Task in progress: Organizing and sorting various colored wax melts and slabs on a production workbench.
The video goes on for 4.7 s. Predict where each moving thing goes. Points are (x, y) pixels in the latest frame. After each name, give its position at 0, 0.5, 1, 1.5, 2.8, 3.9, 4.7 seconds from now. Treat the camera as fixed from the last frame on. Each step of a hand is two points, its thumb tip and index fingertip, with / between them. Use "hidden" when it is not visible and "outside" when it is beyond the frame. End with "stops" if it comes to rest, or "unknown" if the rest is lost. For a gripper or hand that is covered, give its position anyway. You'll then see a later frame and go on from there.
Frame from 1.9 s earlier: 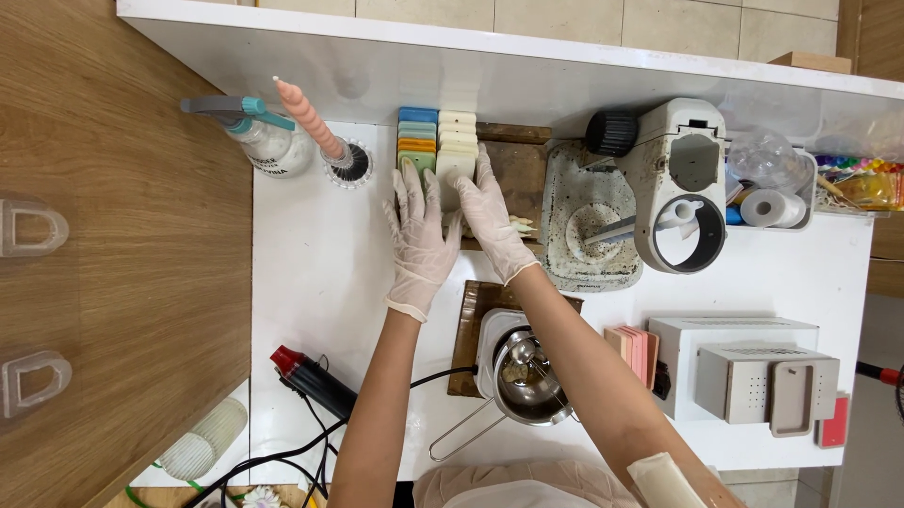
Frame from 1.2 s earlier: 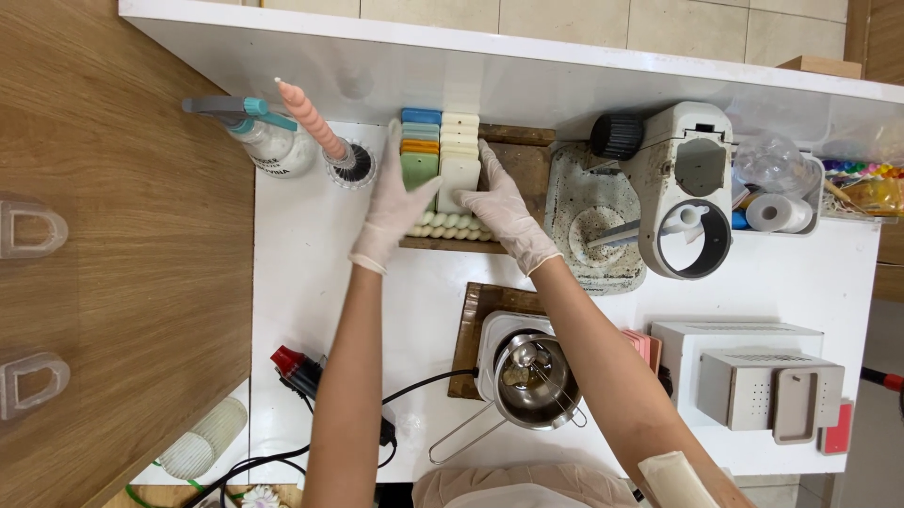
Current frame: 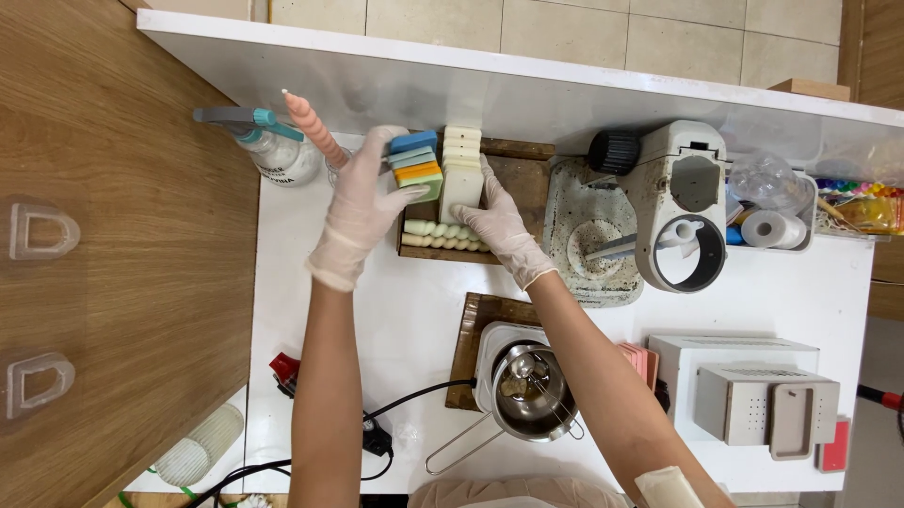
stack of blue, orange and green wax slabs: (415, 165) (318, 267) (307, 285) (304, 290) (313, 296) (311, 312) (366, 335)
stack of cream wax slabs: (462, 172) (451, 171) (426, 172) (431, 172) (430, 150) (430, 147) (425, 164)
left hand: (430, 192)/(408, 142) (345, 290)/(274, 247) (331, 307)/(263, 271) (325, 310)/(261, 278) (334, 319)/(271, 286) (331, 334)/(269, 308) (371, 356)/(321, 301)
right hand: (452, 211)/(479, 153) (439, 202)/(477, 154) (415, 215)/(454, 152) (425, 218)/(444, 146) (394, 167)/(464, 146) (392, 141)/(435, 134) (480, 263)/(472, 232)

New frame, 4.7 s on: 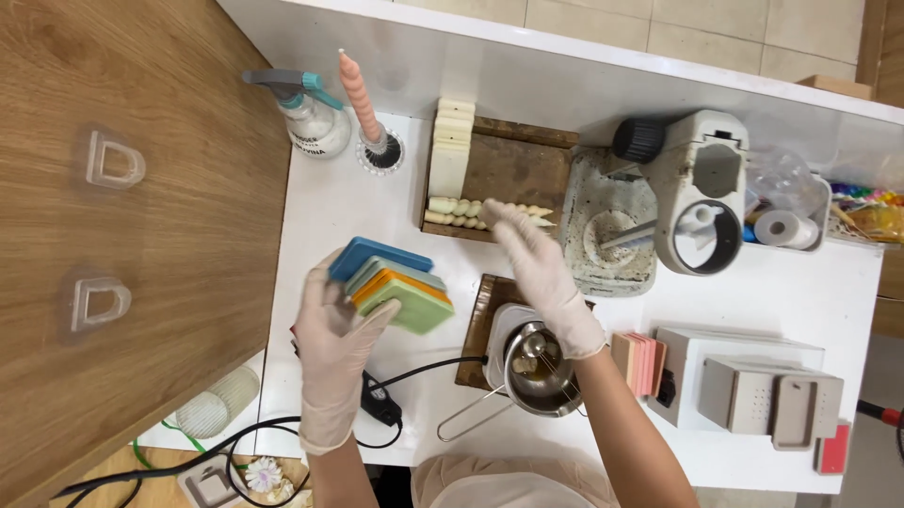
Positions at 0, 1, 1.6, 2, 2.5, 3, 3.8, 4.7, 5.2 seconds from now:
stack of blue, orange and green wax slabs: (391, 285) (603, 392) (536, 234) (514, 145) (492, 150) (487, 158) (490, 149) (491, 145) (488, 142)
left hand: (395, 303)/(351, 251) (607, 396)/(571, 313) (532, 284)/(476, 216) (471, 254)/(435, 207) (471, 254)/(438, 208) (464, 257)/(430, 213) (465, 258)/(431, 213) (472, 258)/(436, 214) (435, 149)/(418, 131)
right hand: (500, 228)/(492, 203) (596, 453)/(600, 345) (522, 270)/(539, 215) (505, 176)/(535, 125) (485, 180)/(499, 132) (485, 185)/(493, 138) (484, 182)/(500, 133) (470, 172)/(518, 118) (473, 184)/(518, 140)

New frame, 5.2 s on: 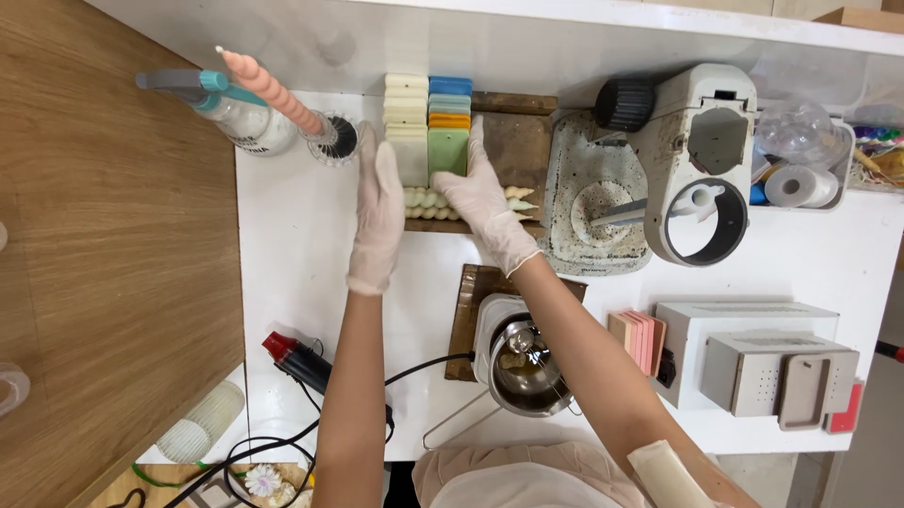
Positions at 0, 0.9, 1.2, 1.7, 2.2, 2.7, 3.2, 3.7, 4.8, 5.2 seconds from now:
stack of pink and peach wax slabs: (637, 340) (637, 340) (637, 340) (637, 340) (637, 340) (633, 318) (631, 325) (637, 339) (611, 333) (624, 336)
left hand: (384, 146)/(367, 123) (388, 122)/(379, 97) (404, 172)/(380, 134) (613, 433)/(618, 390) (663, 392)/(665, 317) (642, 357)/(646, 307) (649, 356)/(645, 312) (627, 350)/(621, 311) (603, 338)/(629, 330) (627, 365)/(620, 346)
right hand: (437, 177)/(486, 117) (448, 184)/(488, 121) (560, 327)/(590, 261) (665, 412)/(645, 394) (623, 387)/(630, 359) (620, 374)/(621, 352) (625, 369)/(615, 355) (640, 390)/(629, 361) (618, 335)/(632, 332) (628, 341)/(642, 331)

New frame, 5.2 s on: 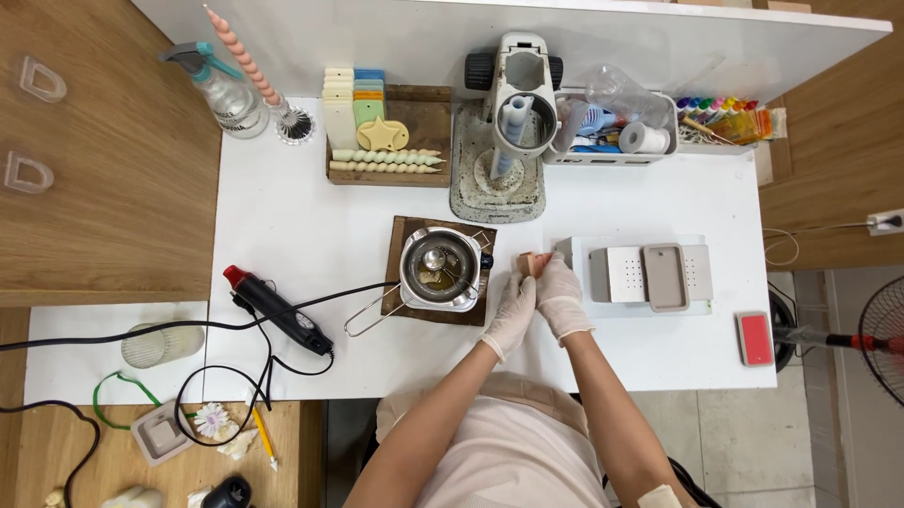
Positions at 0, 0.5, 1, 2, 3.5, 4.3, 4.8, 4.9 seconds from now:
stack of pink and peach wax slabs: (533, 265) (555, 273) (500, 294) (442, 213) (401, 104) (393, 107) stops
bunch of yellow star and oval wax melts: (383, 135) (383, 135) (383, 135) (383, 135) (344, 173) (345, 220) stops
left hand: (530, 278)/(531, 274) (499, 276)/(509, 236) (461, 261)/(513, 261) (394, 188)/(438, 191) (354, 178)/(335, 166) (355, 222)/(338, 214) stops
right hand: (536, 268)/(551, 263) (543, 295)/(583, 242) (487, 332)/(543, 256) (418, 247)/(459, 175) (391, 119)/(410, 81) (388, 137)/(413, 86) (382, 134)/(420, 103) (380, 126)/(412, 89)

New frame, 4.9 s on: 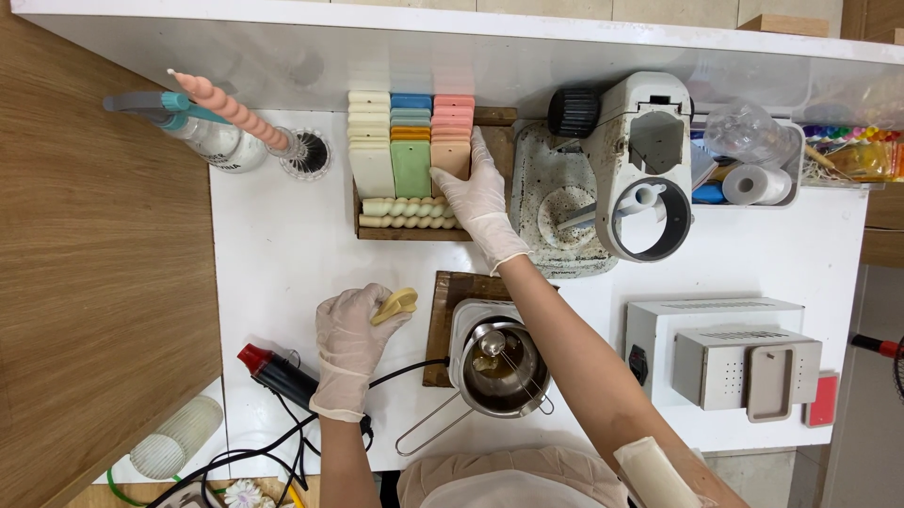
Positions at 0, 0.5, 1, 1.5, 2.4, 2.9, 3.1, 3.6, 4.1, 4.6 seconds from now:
bunch of yellow star and oval wax melts: (395, 305) (392, 304) (402, 324) (523, 390) (601, 380) (600, 384) (601, 386) (623, 437) (680, 436) (752, 445)
left hand: (411, 317)/(387, 305) (412, 318)/(386, 309) (404, 330)/(386, 317) (530, 413)/(508, 400) (438, 237)/(430, 188) (446, 258)/(441, 207) (476, 326)/(443, 284) outside outside/(624, 484) (725, 451)/(743, 410)
right hand: (434, 170)/(480, 120) (442, 188)/(499, 131) (515, 313)/(521, 261) (554, 406)/(530, 375) (636, 396)/(609, 379) (637, 400)/(608, 376) (639, 406)/(608, 380) (667, 469)/(636, 431) (729, 469)/(683, 436) (753, 505)/(785, 431)

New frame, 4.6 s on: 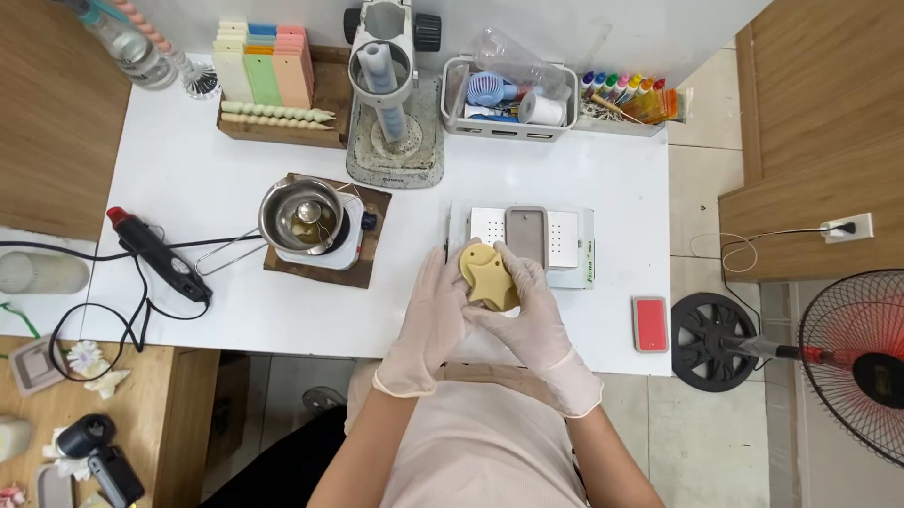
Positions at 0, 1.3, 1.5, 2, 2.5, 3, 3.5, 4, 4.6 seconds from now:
bunch of yellow star and oval wax melts: (487, 275) (523, 284) (524, 285) (581, 238) (569, 239) (564, 244) (554, 250) stops
gray rectangular silicone mold: (525, 234) (525, 234) (525, 234) (525, 234) (516, 235) (515, 250) stops
left hand: (434, 255)/(479, 243) (514, 272)/(514, 253) (519, 278)/(514, 253) (522, 278)/(524, 240) (506, 270)/(515, 263) (499, 310)/(502, 286) (288, 316)/(264, 303) outside (184, 193)/(202, 174)
right hand: (468, 314)/(496, 245) (534, 298)/(532, 268) (530, 303)/(527, 272) (568, 260)/(586, 233) (552, 254)/(586, 225) (550, 265)/(584, 236) (542, 251)/(588, 225) (290, 181)/(306, 135) (287, 108)/(322, 70)

